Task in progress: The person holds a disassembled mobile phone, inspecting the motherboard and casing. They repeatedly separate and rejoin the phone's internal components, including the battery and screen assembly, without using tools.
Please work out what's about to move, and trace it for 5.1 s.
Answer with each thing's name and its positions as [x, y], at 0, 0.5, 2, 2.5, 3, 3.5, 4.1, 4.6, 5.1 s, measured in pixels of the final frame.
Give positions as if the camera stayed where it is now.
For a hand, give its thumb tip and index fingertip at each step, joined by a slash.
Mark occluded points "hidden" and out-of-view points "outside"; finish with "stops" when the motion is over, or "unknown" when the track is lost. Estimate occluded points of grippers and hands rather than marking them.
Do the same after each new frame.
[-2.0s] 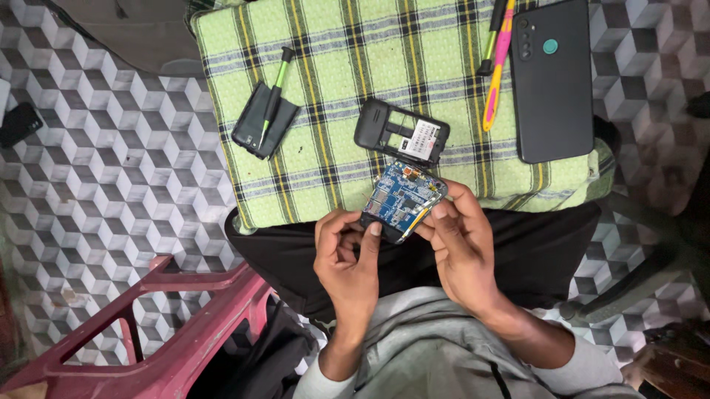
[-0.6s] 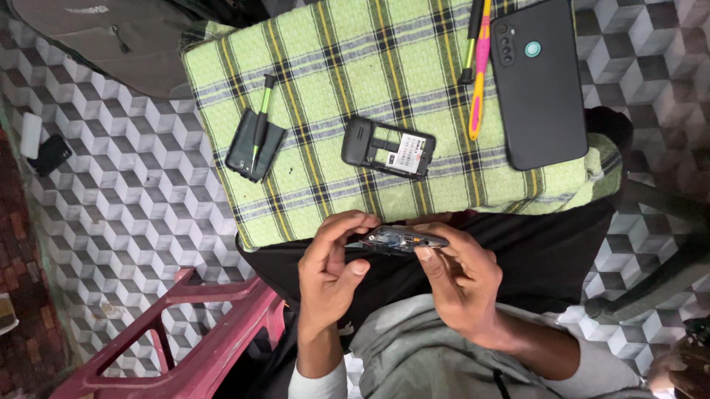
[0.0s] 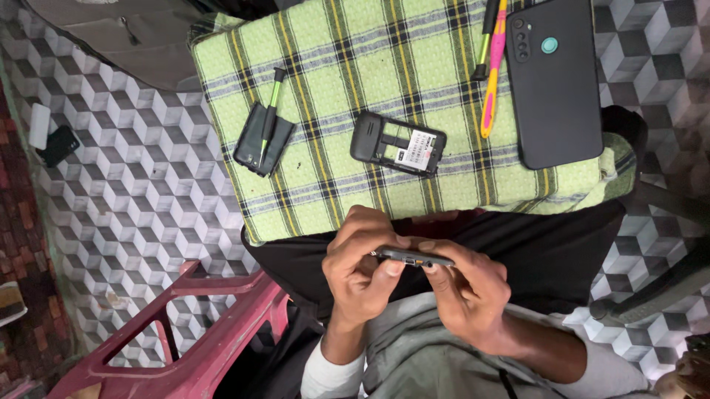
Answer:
blue phone motherboard: [410, 260] [412, 278] [426, 233] [440, 214] [424, 210] hidden hidden hidden hidden
phone front casing with screen: [413, 256] [414, 272] [429, 234] [443, 216] [424, 212] [430, 248] [432, 266] [422, 265] [425, 232]
left hand: [405, 256]/[398, 238] [404, 282]/[404, 252] [393, 223]/[415, 203] [412, 243]/[413, 212] [378, 212]/[379, 194] [380, 252]/[377, 247] [391, 265]/[382, 271] [386, 266]/[375, 269] [376, 245]/[370, 236]
right hand: [428, 259]/[429, 243] [427, 272]/[429, 257] [453, 216]/[452, 210] [480, 191]/[471, 193] [474, 208]/[474, 206] [474, 238]/[482, 232] [486, 261]/[492, 224] [476, 259]/[480, 230] [474, 218]/[470, 214]

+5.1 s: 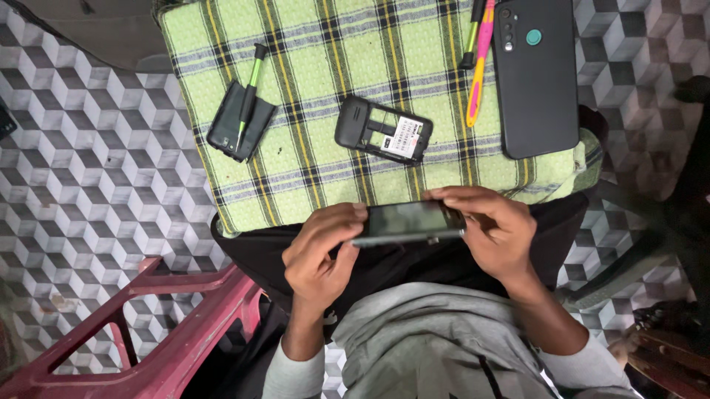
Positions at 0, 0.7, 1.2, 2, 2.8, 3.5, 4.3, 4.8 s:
blue phone motherboard: hidden [398, 205] [399, 202] [404, 203] [402, 203] [393, 208] [388, 224] [390, 215]
phone front casing with screen: [408, 222] [398, 204] [399, 202] [403, 202] [402, 198] [393, 207] [388, 222] [390, 214]
left hand: [358, 235]/[354, 225] [365, 222]/[356, 187] [342, 210]/[355, 186] [365, 227]/[360, 189] [361, 222]/[354, 191] [352, 213]/[345, 185] [358, 213]/[355, 182] [352, 207]/[351, 179]
right hand: [455, 208]/[452, 203] [445, 210]/[446, 202] [448, 206]/[448, 200] [450, 203]/[451, 195] [447, 206]/[451, 200] [431, 224]/[442, 223] [409, 254]/[394, 217] [408, 247]/[395, 207]

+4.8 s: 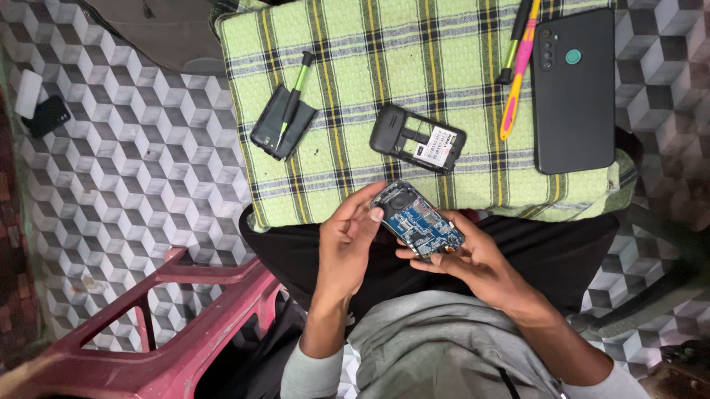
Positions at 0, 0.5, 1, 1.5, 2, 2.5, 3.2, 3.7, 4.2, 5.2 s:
blue phone motherboard: [417, 222] [418, 222] [420, 217] [422, 212] [424, 207] [422, 212] [424, 213] [424, 214] [420, 215] [339, 178]
phone front casing with screen: [417, 221] [418, 219] [404, 227] [400, 226] [425, 206] [423, 210] [424, 212] [423, 212] [426, 203] [438, 204]
small phone button strip: hidden hidden [371, 218] [371, 215] hidden hidden hidden hidden hidden [424, 171]
left hand: [381, 211]/[381, 184] [383, 215]/[387, 192] [342, 219]/[379, 186] [341, 210]/[373, 182] [388, 211]/[379, 177] [391, 211]/[381, 185] [391, 209]/[381, 186] [391, 208]/[381, 184] [385, 209]/[374, 187] [317, 163]/[307, 140]
right hand: [433, 254]/[422, 214] [432, 252]/[420, 216] [444, 249]/[412, 224] [446, 250]/[410, 225] [438, 243]/[426, 212] [470, 215]/[425, 210] [470, 217]/[428, 211] [469, 217]/[424, 211] [467, 223]/[424, 204] [484, 222]/[438, 198]

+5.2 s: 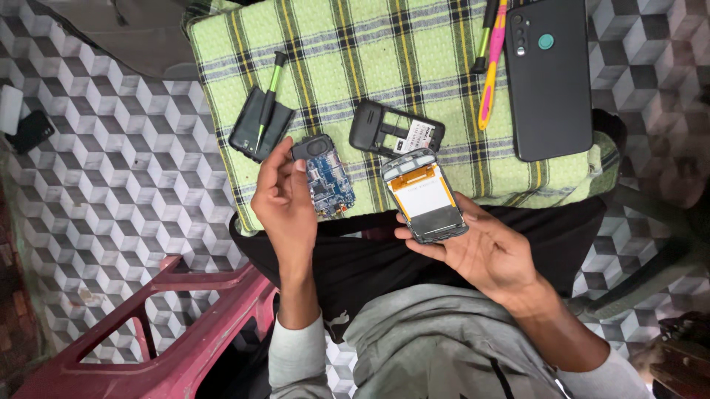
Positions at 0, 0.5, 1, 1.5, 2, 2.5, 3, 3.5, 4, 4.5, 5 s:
phone front casing with screen: [424, 197] [426, 195] [417, 201] [403, 202] [410, 203] [415, 202] [416, 199] [415, 201] [420, 198] [424, 191] [440, 187]
small phone button strip: [408, 165] [412, 163] [393, 166] [374, 179] [375, 186] [375, 194] [375, 190] [373, 194] [363, 212] [358, 201] [358, 213]
left hand: [301, 164]/[290, 141] [310, 165]/[292, 141] [382, 180]/[378, 163] [354, 168]/[385, 149] [343, 172]/[394, 146] [354, 181]/[387, 159] [358, 175]/[380, 172] [353, 177]/[379, 176] [355, 194]/[382, 163] [357, 231]/[354, 192] [365, 243]/[354, 201]
right hand: [470, 214]/[424, 192] [472, 213]/[426, 192] [461, 217]/[415, 195] [428, 248]/[420, 204] [422, 244]/[437, 207] [427, 244]/[448, 206] [415, 256]/[452, 202] [414, 253]/[451, 199] [431, 251]/[454, 192] [472, 225]/[445, 193] [499, 205]/[450, 184]

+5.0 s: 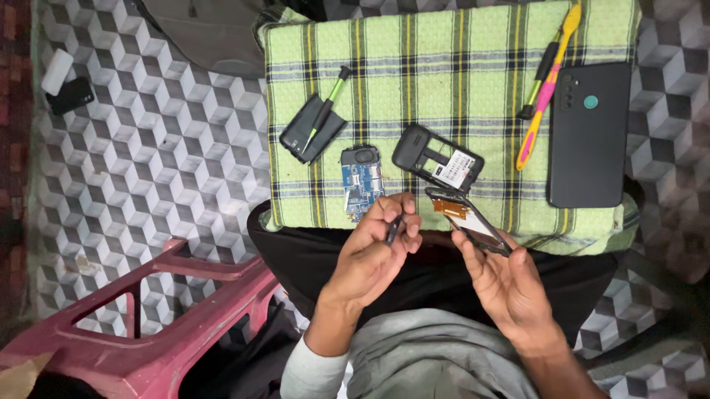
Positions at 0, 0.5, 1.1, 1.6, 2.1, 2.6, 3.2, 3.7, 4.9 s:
blue phone motherboard: [362, 181] [362, 181] [362, 181] [362, 181] [362, 181] [362, 181] [362, 181] [379, 183] [376, 189]
phone front casing with screen: [468, 222] [465, 221] [462, 219] [454, 222] [449, 229] [444, 247] [483, 195] [476, 170] [477, 176]
small phone button strip: [393, 231] [400, 229] [425, 215] [433, 201] [431, 204] [444, 209] [490, 156] [475, 131] [474, 139]
left hand: [394, 261]/[393, 218] [402, 249]/[395, 218] [408, 222]/[402, 209] [421, 213]/[411, 203] [419, 213]/[416, 195] [432, 212]/[431, 196] [353, 190]/[339, 173] [394, 193]/[359, 168] [359, 187]/[355, 178]
right hand: [525, 248]/[476, 220] [517, 241]/[468, 219] [512, 235]/[456, 221] [504, 242]/[452, 225] [499, 246]/[443, 232] [453, 215]/[435, 202] [502, 156]/[485, 158] [490, 129]/[469, 131] [489, 137]/[464, 140]

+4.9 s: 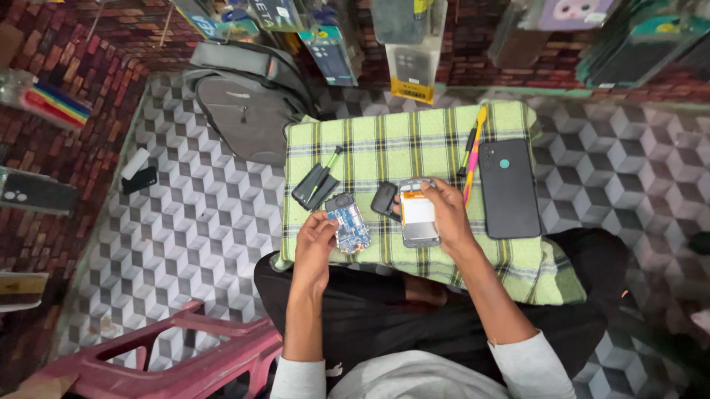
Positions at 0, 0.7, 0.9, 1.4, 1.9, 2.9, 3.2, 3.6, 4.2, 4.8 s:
blue phone motherboard: [347, 223] [345, 161] [338, 157] [336, 150] [342, 143] [346, 140] [344, 136] [352, 133] [340, 127] [338, 126]
phone front casing with screen: [419, 213] [403, 180] [395, 175] [393, 174] [392, 161] stops
small phone button strip: [415, 186] [397, 153] [386, 149] [387, 150] [382, 136] stops
left hand: [336, 222]/[334, 216] [343, 175]/[339, 163] [335, 171]/[334, 158] [330, 164]/[328, 151] [333, 159]/[327, 146] [336, 155]/[335, 140] [341, 158]/[330, 139] [346, 155]/[342, 143] [335, 150]/[330, 140] [333, 148]/[327, 139]
right hand: [424, 184]/[409, 187] [408, 150]/[403, 154] [395, 144]/[391, 152] [397, 147]/[388, 152] [390, 132]/[376, 131] [388, 131]/[372, 126] [395, 128]/[378, 124] [395, 132]/[377, 130] [392, 135]/[374, 133] [390, 136]/[374, 134]

